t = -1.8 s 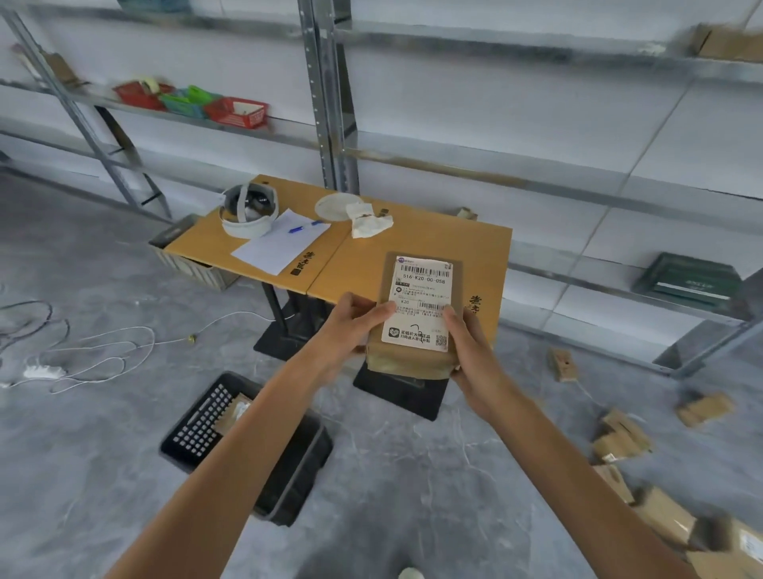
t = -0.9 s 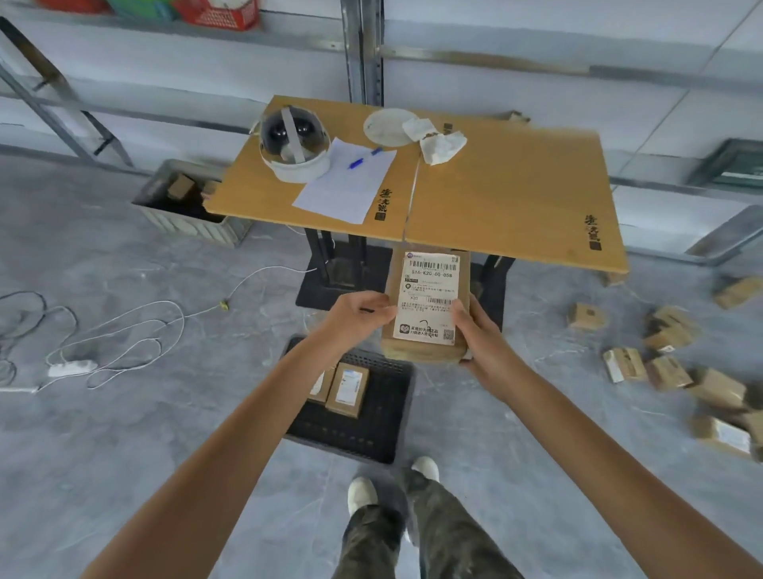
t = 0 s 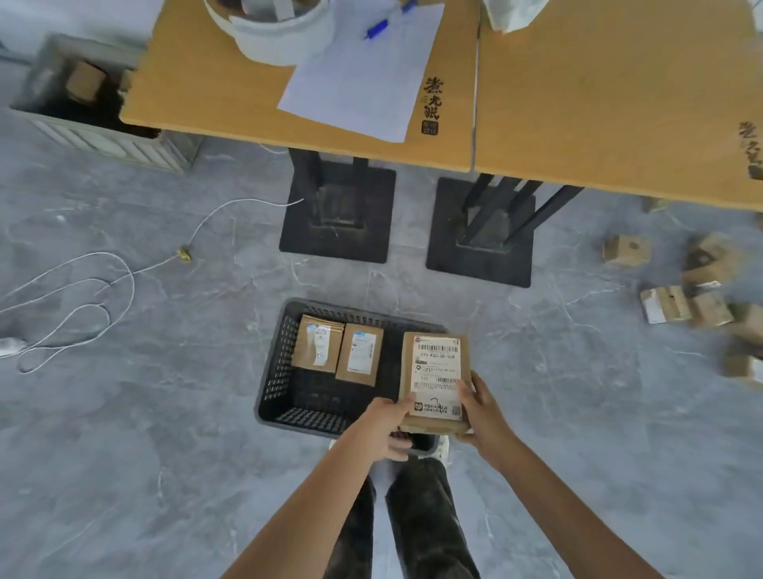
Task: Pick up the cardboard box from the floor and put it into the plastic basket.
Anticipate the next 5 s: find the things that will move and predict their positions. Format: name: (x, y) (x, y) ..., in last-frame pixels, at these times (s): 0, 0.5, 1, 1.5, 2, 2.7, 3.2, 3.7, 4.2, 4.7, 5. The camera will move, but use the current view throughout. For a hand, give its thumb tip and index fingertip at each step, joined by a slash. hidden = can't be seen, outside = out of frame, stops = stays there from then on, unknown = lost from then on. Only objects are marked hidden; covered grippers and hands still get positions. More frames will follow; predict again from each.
cardboard box with white shipping label: (434, 381) (401, 372) (396, 354) (397, 355) (394, 344) hidden hidden hidden hidden hidden hidden
left hand: (419, 399)/(405, 408) (386, 386)/(383, 384) (394, 375)/(393, 372) (380, 381)/(380, 381) (385, 334)/(389, 335) unknown
right hand: (456, 382)/(459, 367) (401, 378)/(411, 372) (402, 361)/(409, 357) (409, 359)/(415, 344) (418, 322)/(407, 322) unknown

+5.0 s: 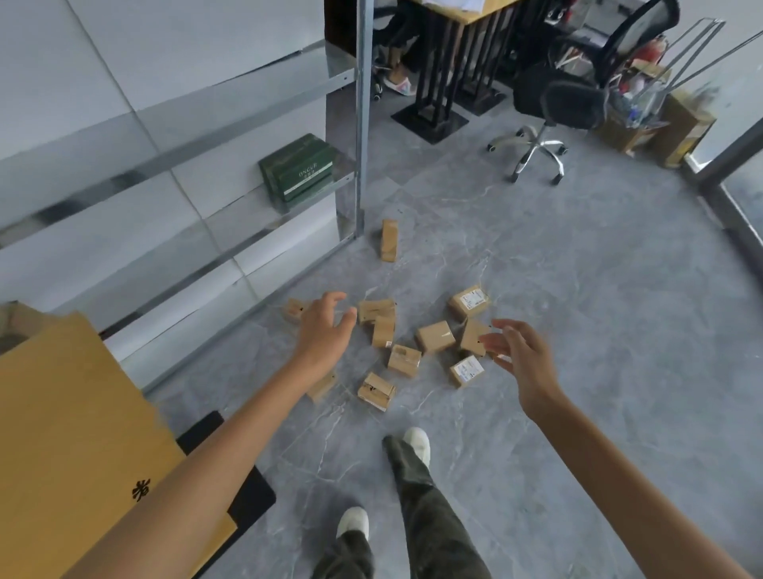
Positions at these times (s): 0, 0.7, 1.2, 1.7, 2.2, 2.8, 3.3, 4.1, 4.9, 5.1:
cardboard box with torn label: (376, 392) (376, 392) (376, 392) (387, 349) (356, 157) (287, 41) (276, 222) outside hidden hidden
left hand: (353, 308)/(347, 295) (361, 282)/(359, 280) (372, 374)/(365, 368) (375, 349)/(369, 341) (329, 133)/(325, 119) outside (241, 169)/(150, 161) unknown
right hand: (504, 330)/(490, 325) (456, 281)/(448, 286) (398, 374)/(399, 375) (405, 340)/(403, 335) (385, 162)/(385, 144) (337, 61)/(343, 42) (368, 250)/(378, 223) unknown

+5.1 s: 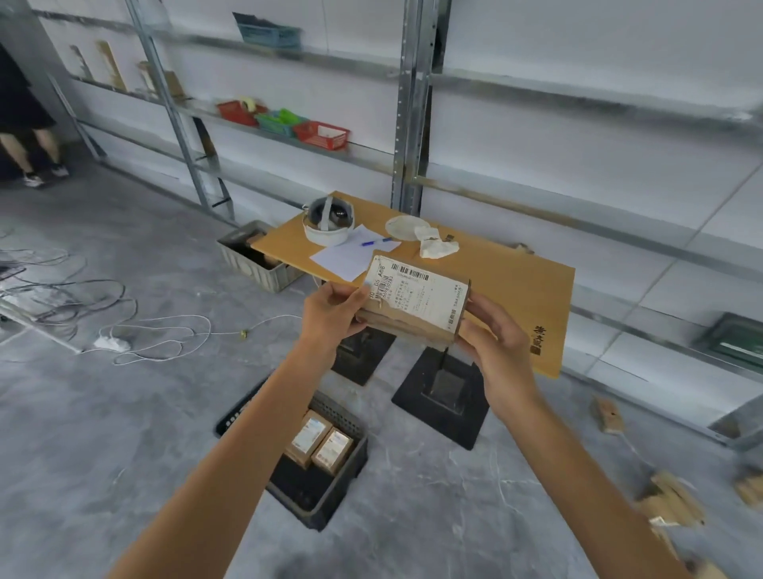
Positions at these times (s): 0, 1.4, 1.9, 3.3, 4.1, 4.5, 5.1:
cardboard box with torn label: (414, 300) (256, 281) (253, 345) (258, 431) (233, 350) hidden hidden
left hand: (366, 286)/(360, 293) (252, 284)/(254, 283) (243, 350)/(248, 353) (245, 438)/(248, 430) (264, 315)/(271, 318) (314, 213)/(324, 213) (475, 275)/(488, 265)
right hand: (460, 317)/(468, 289) (281, 306)/(298, 299) (266, 367)/(281, 363) (264, 452)/(278, 447) (279, 346)/(278, 340) (323, 231)/(318, 224) (508, 321)/(498, 310)

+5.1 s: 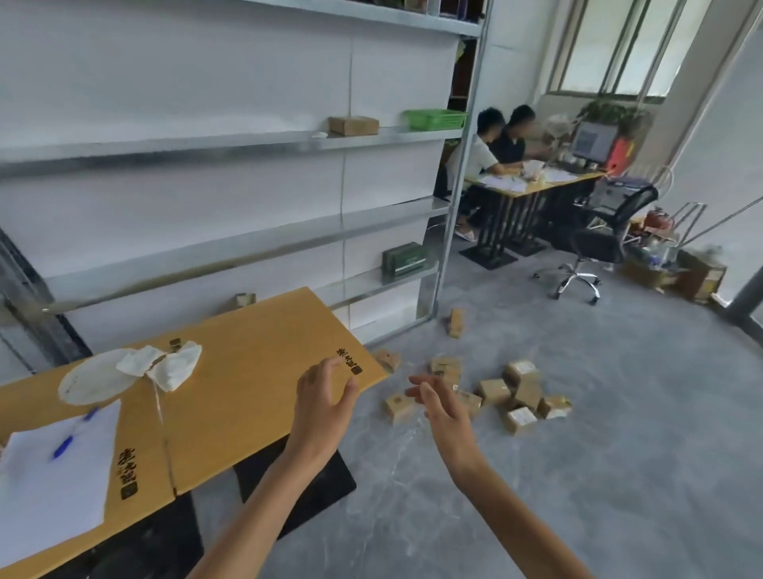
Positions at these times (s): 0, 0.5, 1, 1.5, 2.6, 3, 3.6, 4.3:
plain taped cardboard box: (494, 390) (494, 390) (494, 390) (494, 390) (494, 390) (492, 386) (493, 249) (513, 165)
left hand: (355, 372)/(346, 352) (493, 330)/(485, 319) (471, 275)/(460, 269) (509, 252)/(498, 259) (492, 371)/(486, 375) (487, 386)/(483, 386) (485, 248)/(478, 242) (519, 161)/(498, 153)
right hand: (420, 384)/(405, 383) (620, 353)/(604, 351) (613, 297)/(607, 294) (607, 269)/(603, 275) (517, 372)/(513, 374) (502, 381)/(503, 382) (511, 247)/(509, 240) (529, 173)/(531, 152)

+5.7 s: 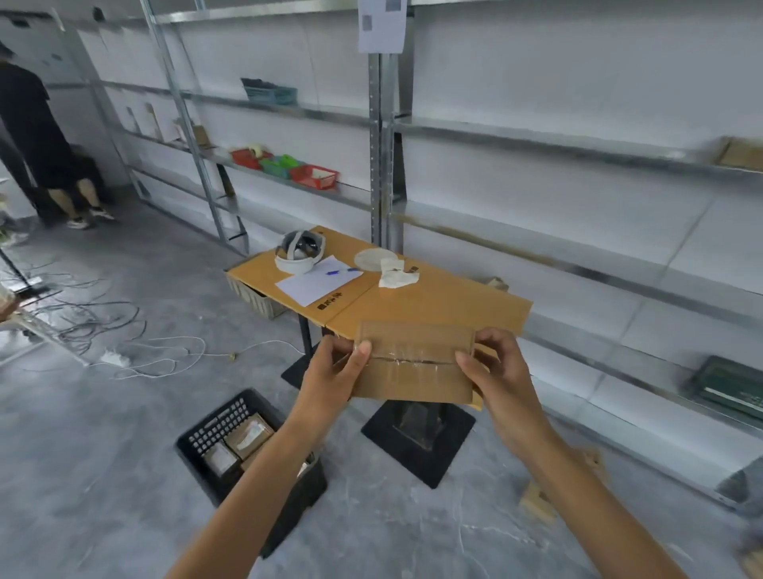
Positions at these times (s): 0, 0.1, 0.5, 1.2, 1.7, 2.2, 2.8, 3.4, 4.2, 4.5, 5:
plain taped cardboard box: (414, 362) (388, 353) (334, 301) (202, 282) (190, 314) (218, 403) (231, 476) (235, 486) (163, 352) hidden hidden
left hand: (368, 344)/(359, 353) (348, 342)/(336, 352) (307, 306)/(305, 290) (198, 282)/(205, 273) (188, 317)/(198, 309) (206, 400)/(220, 393) (224, 466)/(231, 458) (213, 486)/(235, 477) (230, 302)/(238, 305) (228, 238)/(241, 231) (279, 268)/(297, 253)
right hand: (456, 353)/(469, 338) (429, 349)/(444, 329) (372, 296)/(381, 286) (243, 294)/(258, 284) (221, 325)/(237, 324) (230, 413)/(243, 410) (239, 474)/(251, 477) (238, 497)/(244, 497) (249, 310)/(247, 307) (236, 244)/(228, 236) (303, 335)/(301, 324)

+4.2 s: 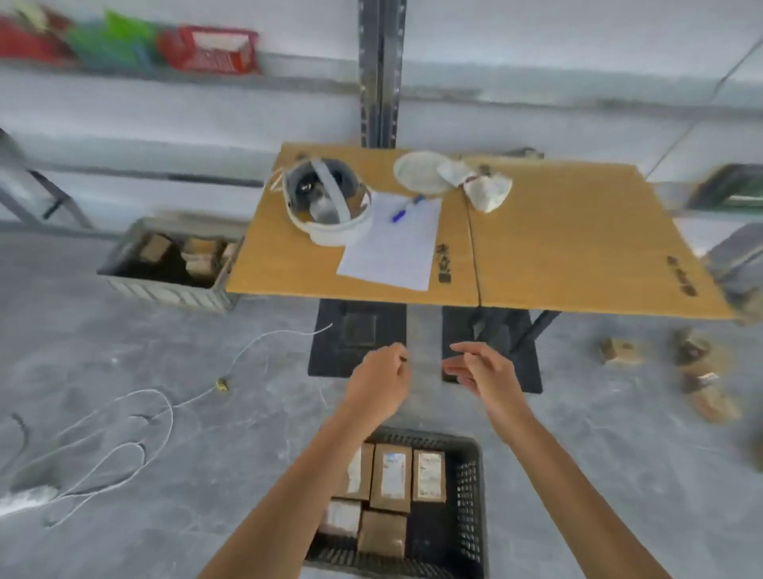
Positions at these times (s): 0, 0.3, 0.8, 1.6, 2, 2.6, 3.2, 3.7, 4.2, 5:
cardboard box with printed barcode: (620, 351) (620, 351) (620, 351) (620, 351) (620, 351) (620, 351) (620, 351) (620, 351) (680, 298) outside
left hand: (403, 358)/(407, 353) (541, 242)/(533, 208) outside outside outside outside outside/(762, 260) (632, 343)/(614, 336) (684, 294)/(672, 292) outside
right hand: (469, 357)/(451, 351) (680, 258)/(655, 244) outside outside outside outside outside (657, 346)/(655, 348) (716, 303)/(708, 295) outside

